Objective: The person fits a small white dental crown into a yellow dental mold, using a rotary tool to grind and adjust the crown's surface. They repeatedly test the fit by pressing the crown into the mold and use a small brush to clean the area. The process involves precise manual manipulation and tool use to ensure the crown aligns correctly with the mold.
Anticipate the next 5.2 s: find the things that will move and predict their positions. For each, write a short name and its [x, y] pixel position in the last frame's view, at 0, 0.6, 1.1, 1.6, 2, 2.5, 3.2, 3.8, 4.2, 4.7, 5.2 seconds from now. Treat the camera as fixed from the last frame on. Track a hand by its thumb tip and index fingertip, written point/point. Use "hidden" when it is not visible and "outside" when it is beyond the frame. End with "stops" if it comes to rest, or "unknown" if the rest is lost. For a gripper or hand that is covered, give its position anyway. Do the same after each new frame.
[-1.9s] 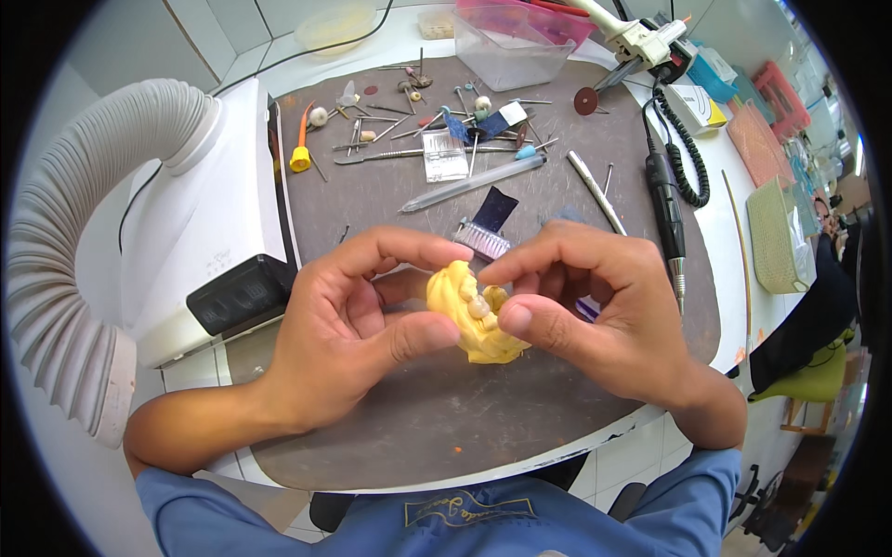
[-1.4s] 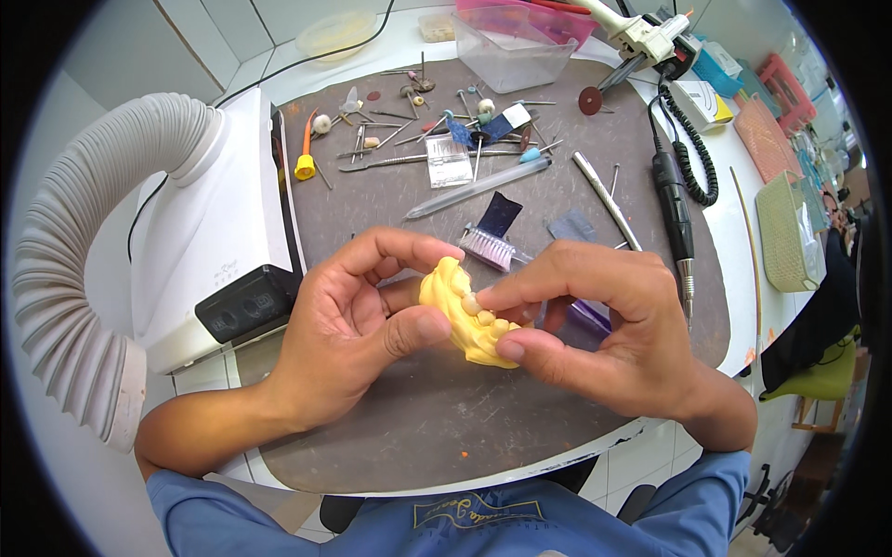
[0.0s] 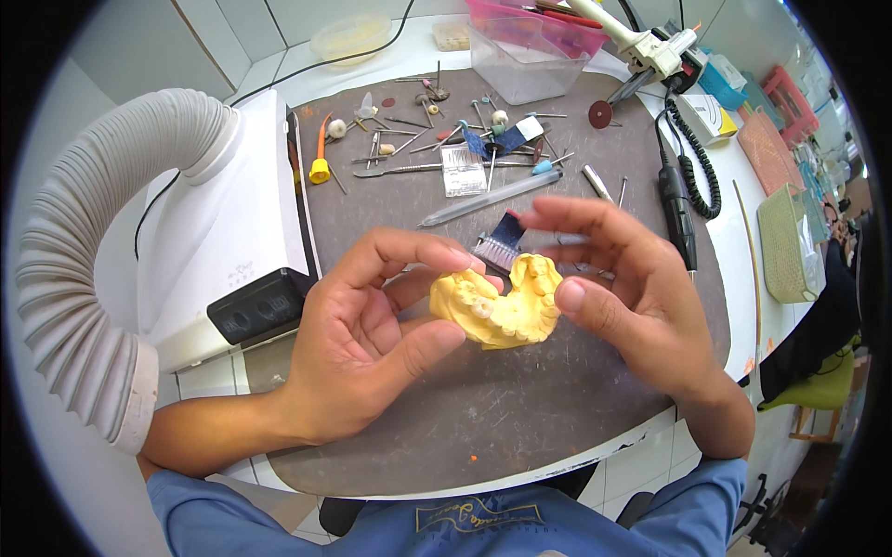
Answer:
yellow dental mold: [496, 309] [495, 320] [494, 327] [496, 351] [498, 368] [495, 369] [493, 368] [491, 368] [489, 370] [490, 368] [519, 313]
small white dental crown: [478, 302] [474, 319] [471, 320] [482, 329] [491, 335] [490, 336] [486, 336] [483, 336] [482, 338] [486, 335] [484, 292]
left hand: [461, 338]/[453, 255] [460, 314]/[472, 227] [461, 318]/[476, 230] [475, 322]/[481, 247] [475, 342]/[478, 334] [470, 349]/[477, 342] [471, 350]/[470, 345] [466, 339]/[463, 336] [468, 344]/[462, 344] [472, 346]/[464, 343] [456, 308]/[473, 244]
right hand: [560, 297]/[542, 210] [523, 379]/[541, 292] [519, 390]/[540, 306] [506, 444]/[523, 278] [503, 458]/[498, 276] [496, 462]/[494, 281] unknown

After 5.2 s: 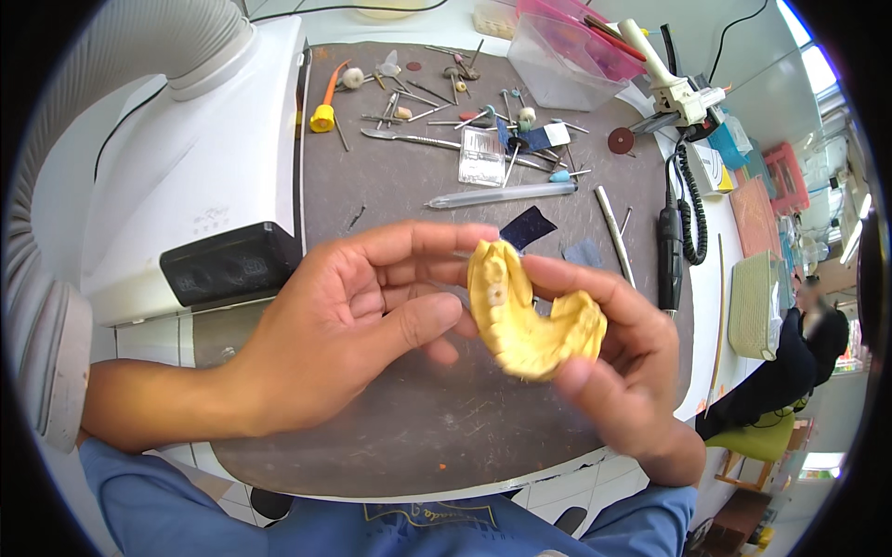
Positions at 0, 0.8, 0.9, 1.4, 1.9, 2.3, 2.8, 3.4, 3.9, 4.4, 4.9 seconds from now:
yellow dental mold: [530, 323] [500, 317] [501, 317] [499, 318] [504, 306] [499, 308] [500, 323] [496, 297] [475, 326] [460, 359] [458, 359]
small white dental crown: [496, 294] [512, 310] [513, 310] [509, 311] [504, 302] [477, 284] [496, 284] [538, 294] [501, 330] [495, 338] [496, 339]
left hand: [467, 307]/[487, 239] [483, 349]/[479, 259] [484, 352]/[480, 261] [486, 353]/[492, 252] [477, 342]/[489, 248] [462, 291]/[481, 227] [491, 343]/[500, 269] [484, 351]/[486, 260] [491, 360]/[462, 282] [488, 389]/[464, 297] [475, 393]/[466, 303]
right hand: [549, 386]/[532, 255] [522, 369]/[537, 298] [522, 366]/[536, 303] [518, 360]/[526, 309] [526, 352]/[552, 270] [555, 327]/[540, 264] [540, 373]/[563, 306] [538, 349]/[559, 304] [521, 355]/[522, 317] [509, 353]/[512, 326] [509, 352]/[513, 328]

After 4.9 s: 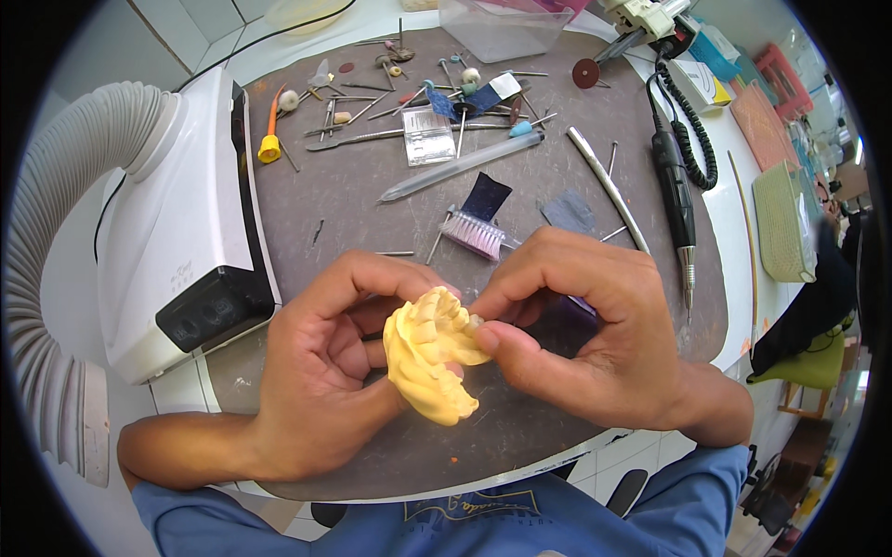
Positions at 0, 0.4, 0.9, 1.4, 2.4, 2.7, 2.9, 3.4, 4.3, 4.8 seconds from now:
yellow dental mold: [431, 354] [429, 334] [406, 325] [420, 362] [414, 367] [413, 364] [410, 366] [402, 345] [407, 346] [410, 345]
left hand: [459, 385]/[427, 294] [452, 373]/[418, 283] [443, 370]/[408, 271] [465, 405]/[404, 299] [467, 414]/[397, 304] [466, 417]/[393, 303] [460, 406]/[394, 304] [450, 390]/[401, 291] [458, 392]/[386, 281] [458, 391]/[389, 282]
right hand: [489, 335]/[488, 309] [503, 312]/[499, 298] [488, 321]/[495, 321] [492, 330]/[484, 319] [486, 335]/[485, 323] [488, 327]/[490, 321] [490, 329]/[496, 321] [485, 337]/[497, 335] stops

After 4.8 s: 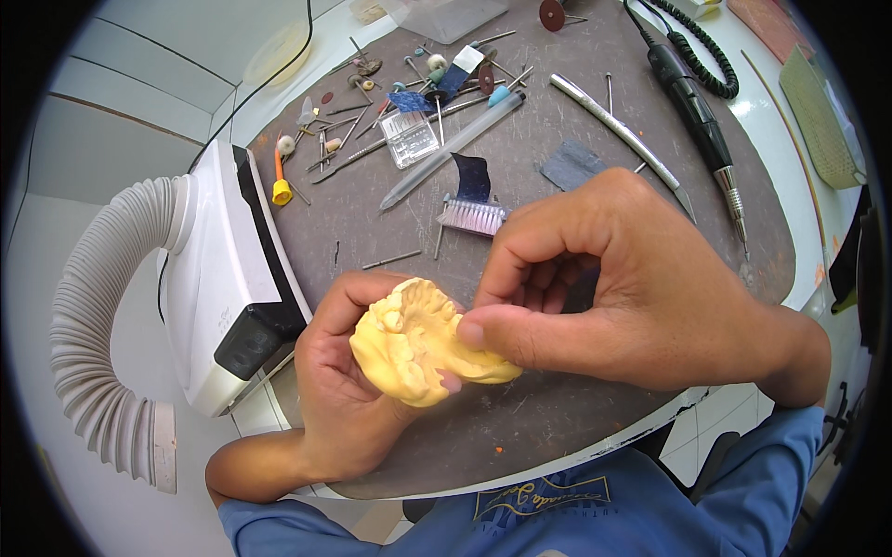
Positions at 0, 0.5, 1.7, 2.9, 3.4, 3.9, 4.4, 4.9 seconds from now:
yellow dental mold: [418, 343] [417, 341] [420, 342] [421, 345] [423, 346] [415, 337] [407, 328] [438, 308]
small white dental crown: hidden hidden hidden hidden hidden hidden [495, 305] [508, 291]

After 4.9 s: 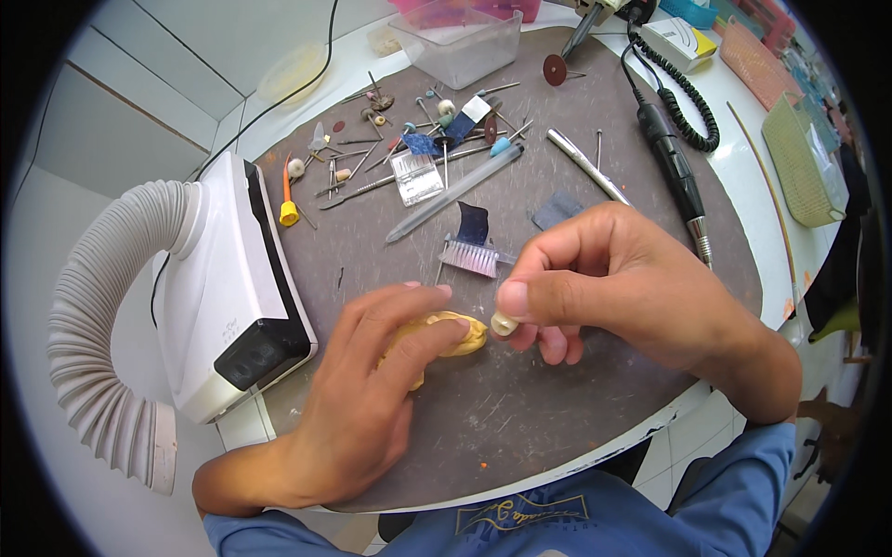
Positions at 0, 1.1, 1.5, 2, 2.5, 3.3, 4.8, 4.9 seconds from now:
yellow dental mold: [435, 336] [452, 347] stops
small white dental crown: [503, 323] [505, 423] [504, 453] [499, 444] [496, 445] [499, 446] stops
black corded rotary tool: [673, 167] [673, 167] [704, 153] [637, 513] [597, 539] stops
left hand: [405, 380]/[452, 327] [429, 436]/[426, 410] [491, 455]/[499, 434] [482, 447]/[483, 424] [482, 450]/[478, 430] [486, 456]/[478, 435] stops
right hand: [502, 302]/[513, 330] [666, 154]/[705, 169] [713, 174]/[722, 212] [551, 485]/[584, 458] [508, 499]/[550, 479] [506, 496]/[539, 479] stops

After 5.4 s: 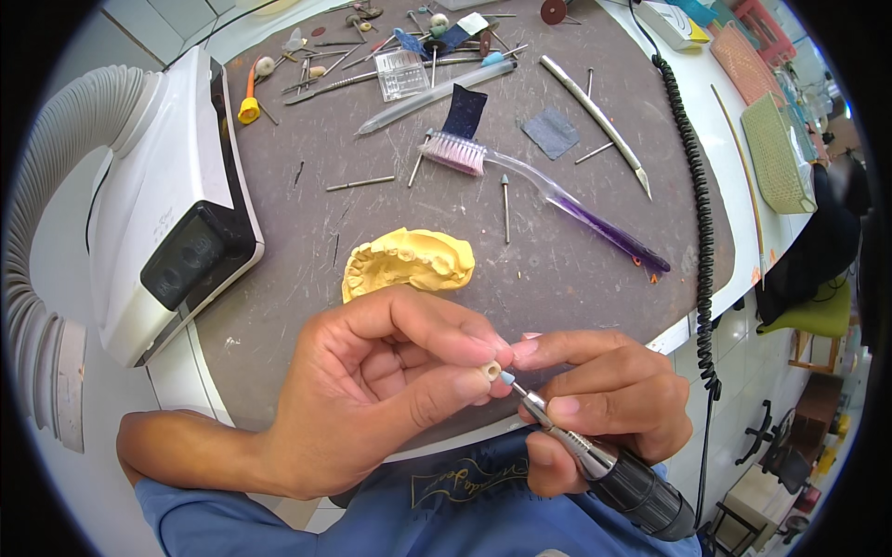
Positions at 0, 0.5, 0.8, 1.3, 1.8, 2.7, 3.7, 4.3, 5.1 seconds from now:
yellow dental mold: [407, 260] [407, 260] [407, 260] [407, 260] [407, 260] [412, 269] [405, 271] [388, 243] [386, 242]
small white dental crown: [491, 370] [490, 369] [489, 368] [440, 301] [383, 220] [487, 169] hidden hidden hidden
black corded rotary tool: [622, 478] [622, 476] [622, 476] [728, 152] [642, 82] stops
left hand: [474, 384]/[464, 351] [472, 381]/[465, 348] [471, 374]/[470, 343] [382, 280]/[377, 249] [372, 227]/[365, 189] [382, 344]/[401, 242] [402, 324]/[389, 207] [400, 324]/[367, 190] [403, 327]/[363, 191]
right hand: [504, 436]/[549, 404] [501, 434]/[549, 404] [512, 436]/[557, 401] [703, 164]/[701, 156] [490, 213]/[459, 152] [495, 187]/[466, 150] [457, 256]/[455, 234] [443, 217]/[456, 219] [443, 222]/[458, 224]

